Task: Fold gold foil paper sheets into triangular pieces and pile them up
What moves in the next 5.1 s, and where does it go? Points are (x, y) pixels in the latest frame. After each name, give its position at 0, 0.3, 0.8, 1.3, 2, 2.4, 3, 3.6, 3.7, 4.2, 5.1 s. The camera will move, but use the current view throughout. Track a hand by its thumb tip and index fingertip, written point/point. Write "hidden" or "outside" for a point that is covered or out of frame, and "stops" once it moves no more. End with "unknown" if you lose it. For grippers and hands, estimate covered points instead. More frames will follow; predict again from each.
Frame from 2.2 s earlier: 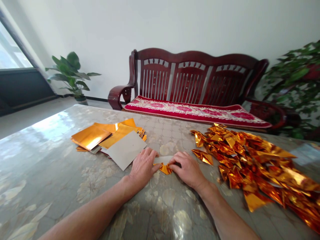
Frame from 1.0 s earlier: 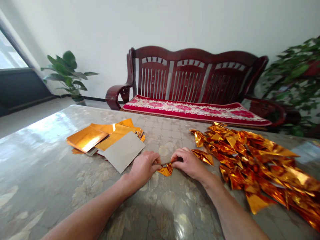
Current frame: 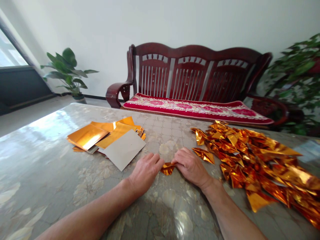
folded gold foil paper piece: (167, 168) (168, 168) (168, 168) (167, 169) (169, 162) (168, 155) (168, 152) (167, 165) (167, 166) (167, 162) (166, 162)
left hand: (160, 167)/(159, 169) (161, 169)/(160, 170) (163, 170)/(160, 172) (161, 168)/(157, 165) (166, 163)/(165, 161) (162, 158)/(164, 159) (165, 159)/(166, 161) (165, 157)/(166, 158) (166, 157)/(166, 160) (164, 149)/(165, 157) (164, 155)/(163, 158)
right hand: (174, 161)/(172, 165) (176, 161)/(172, 165) (178, 164)/(173, 167) (174, 164)/(176, 164) (174, 159)/(173, 163) (180, 155)/(181, 145) (171, 153)/(171, 157) (171, 158)/(167, 162) (171, 159)/(167, 163) (170, 155)/(168, 160) (169, 156)/(165, 158)

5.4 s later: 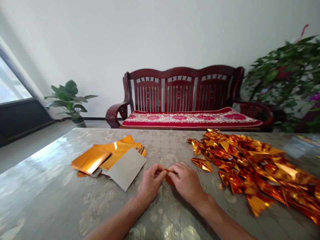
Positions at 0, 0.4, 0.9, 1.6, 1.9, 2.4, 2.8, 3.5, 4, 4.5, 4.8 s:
folded gold foil paper piece: (167, 175) (164, 165) (166, 167) (166, 166) (168, 166) (169, 169) stops
left hand: (166, 171)/(165, 173) (156, 159)/(156, 165) (158, 161)/(155, 164) (158, 161)/(155, 165) (159, 162)/(156, 165) (161, 168)/(164, 169) (160, 170)/(165, 173) (160, 171)/(164, 172) (160, 170)/(162, 173) (160, 169)/(162, 172) (162, 171)/(166, 172)
right hand: (170, 171)/(169, 175) (180, 157)/(175, 157) (172, 166)/(169, 161) (174, 167)/(172, 161) (177, 164)/(176, 161) (178, 166)/(174, 167) (176, 167)/(171, 167) (174, 166)/(169, 167) (175, 168)/(168, 168) (176, 170)/(168, 173) (176, 169)/(170, 172)

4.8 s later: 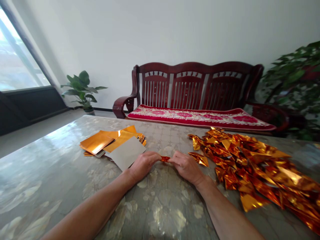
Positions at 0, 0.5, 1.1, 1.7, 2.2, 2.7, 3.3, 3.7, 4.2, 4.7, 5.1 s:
left hand: (158, 160)/(163, 161) (158, 161)/(164, 162) (162, 161)/(165, 163) (160, 159)/(164, 159) (160, 159)/(162, 161) (161, 161)/(165, 163) (162, 163)/(163, 166) (162, 166)/(161, 170) (161, 163)/(162, 167) (159, 157)/(162, 158) (159, 157)/(162, 159)
right hand: (172, 160)/(167, 162) (172, 161)/(167, 163) (171, 160)/(166, 161) (169, 160)/(164, 161) (169, 160)/(165, 155) (170, 162)/(165, 164) (168, 162)/(163, 164) (167, 164)/(165, 169) (167, 162)/(163, 164) (174, 159)/(167, 149) (170, 159)/(166, 159)

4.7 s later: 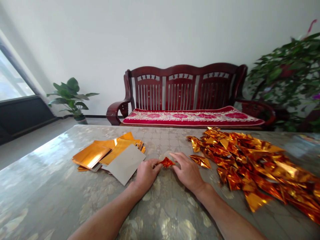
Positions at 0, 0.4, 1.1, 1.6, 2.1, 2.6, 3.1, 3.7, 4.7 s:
left hand: (161, 164)/(164, 164) (161, 164)/(164, 166) (163, 167)/(164, 169) (165, 168)/(165, 170) (162, 162)/(161, 162) (161, 162)/(159, 163) (160, 164)/(164, 165) (161, 165)/(163, 167) (165, 167)/(165, 170)
right hand: (175, 164)/(168, 155) (172, 164)/(168, 166) (171, 163)/(168, 167) (172, 164)/(171, 169) (176, 161)/(171, 161) (173, 164)/(167, 165) (173, 164)/(169, 166) (169, 168)/(169, 167) (169, 167)/(168, 168)

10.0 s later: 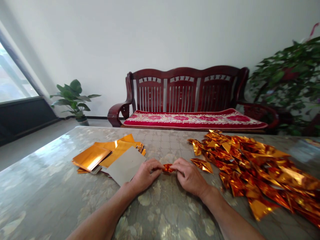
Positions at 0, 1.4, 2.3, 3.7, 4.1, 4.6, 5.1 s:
left hand: (160, 170)/(167, 170) (162, 171)/(165, 167) (162, 171)/(165, 173) (164, 170)/(170, 169) (163, 170)/(168, 171) (161, 171)/(164, 177) (161, 171)/(161, 174)
right hand: (180, 172)/(168, 169) (174, 170)/(165, 171) (173, 170)/(166, 170) (174, 169)/(167, 167) (173, 170)/(166, 170) stops

